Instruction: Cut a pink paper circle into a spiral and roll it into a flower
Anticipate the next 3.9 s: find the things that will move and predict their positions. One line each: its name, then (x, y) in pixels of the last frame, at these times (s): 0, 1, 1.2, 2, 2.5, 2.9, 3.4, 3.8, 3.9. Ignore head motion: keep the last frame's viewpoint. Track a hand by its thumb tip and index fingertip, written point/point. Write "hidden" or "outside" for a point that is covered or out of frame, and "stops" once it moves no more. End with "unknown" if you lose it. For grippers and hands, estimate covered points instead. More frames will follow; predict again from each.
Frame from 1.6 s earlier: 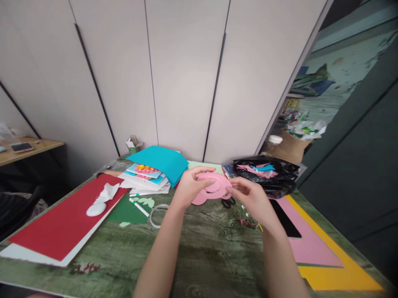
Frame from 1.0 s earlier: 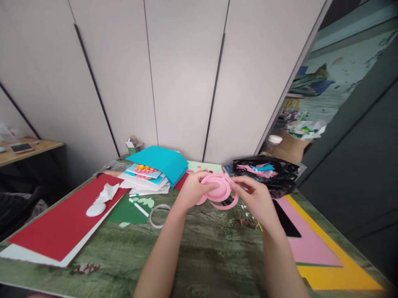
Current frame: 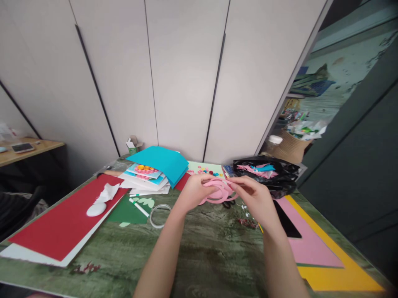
pink paper spiral: (218, 191) (218, 191) (214, 215) (214, 226) (215, 227) (216, 227) (214, 229) (213, 222) (214, 222)
left hand: (216, 189)/(223, 184) (221, 187)/(220, 181) (215, 209)/(220, 210) (206, 231)/(215, 211) (211, 232)/(215, 209) (212, 231)/(214, 207) (212, 226)/(211, 212) (208, 220)/(210, 211) (208, 221)/(210, 211)
right hand: (232, 184)/(227, 181) (228, 181)/(224, 181) (223, 202)/(214, 210) (220, 218)/(220, 220) (217, 225)/(217, 217) (218, 227)/(217, 217) (218, 225)/(216, 217) (222, 219)/(221, 212) (223, 219)/(221, 212)

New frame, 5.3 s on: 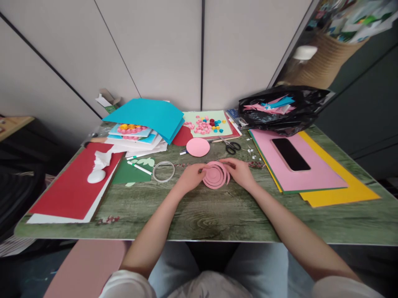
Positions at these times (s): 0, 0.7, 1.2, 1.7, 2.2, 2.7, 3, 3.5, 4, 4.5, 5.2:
thin white tape roll: (164, 171) (164, 171) (164, 171) (164, 171) (161, 172) (189, 166) (208, 163) stops
left hand: (206, 172)/(213, 168) (205, 176)/(211, 174) (201, 171)/(205, 169) (200, 173)/(205, 171) (180, 167)/(181, 160) unknown
right hand: (225, 166)/(219, 162) (225, 165)/(215, 163) (225, 165)/(219, 163) (222, 167)/(221, 165) (224, 166)/(222, 165) (224, 164)/(222, 164) (219, 170)/(216, 163) (220, 170)/(216, 163) (224, 167)/(224, 167) (221, 170)/(218, 168) (220, 170)/(220, 170)

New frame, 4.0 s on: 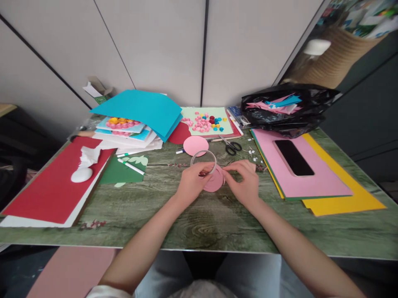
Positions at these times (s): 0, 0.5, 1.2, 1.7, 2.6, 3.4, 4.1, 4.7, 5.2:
thin white tape roll: (203, 163) (203, 165) (203, 165) (206, 165) (169, 163) stops
left hand: (211, 175)/(214, 164) (211, 175)/(215, 162) (212, 177)/(216, 165) (213, 178)/(217, 165) (195, 165)/(196, 160) (212, 176)/(215, 176) (202, 173)/(210, 171) (202, 181)/(210, 181) (202, 180)/(209, 180)
right hand: (224, 171)/(224, 171) (221, 174)/(217, 172) (220, 173)/(219, 173) (219, 175)/(220, 175) (225, 170)/(220, 165) (219, 171)/(219, 171) (222, 172)/(220, 172) (215, 174)/(213, 175) (214, 174)/(212, 176)

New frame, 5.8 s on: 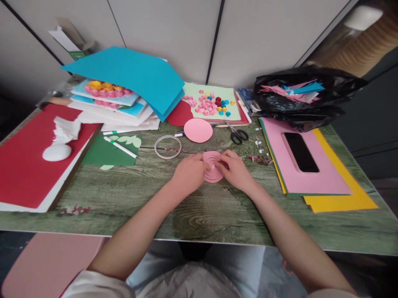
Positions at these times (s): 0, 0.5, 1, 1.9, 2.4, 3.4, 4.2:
pink paper spiral: (213, 166) (213, 167) (213, 168) (214, 168) (215, 168) (217, 168) (213, 175)
left hand: (203, 169)/(211, 170) (206, 171)/(213, 170) (207, 172)/(212, 169) (207, 173)/(212, 170) (207, 175)/(213, 172) (208, 172)/(215, 171) (215, 156)/(218, 157)
right hand: (217, 164)/(214, 164) (217, 164)/(215, 165) (221, 163)/(217, 161) (214, 158)/(219, 157) (215, 159)/(219, 155) (222, 157)/(225, 159) (221, 161)/(222, 161)

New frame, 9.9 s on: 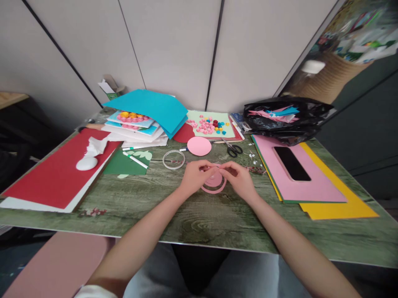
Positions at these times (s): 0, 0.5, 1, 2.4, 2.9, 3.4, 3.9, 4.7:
left hand: (216, 169)/(217, 169) (216, 169)/(216, 170) (216, 169)/(216, 169) (217, 171)/(221, 170) (215, 170)/(220, 168) (217, 172)/(223, 171) (213, 177)/(225, 172) (220, 180)/(227, 177)
right hand: (220, 170)/(219, 170) (221, 169)/(218, 168) (220, 169)/(219, 169) (220, 170)/(220, 169) (221, 170)/(223, 171) (221, 171)/(224, 172) (220, 172)/(225, 174) (218, 176)/(227, 176)

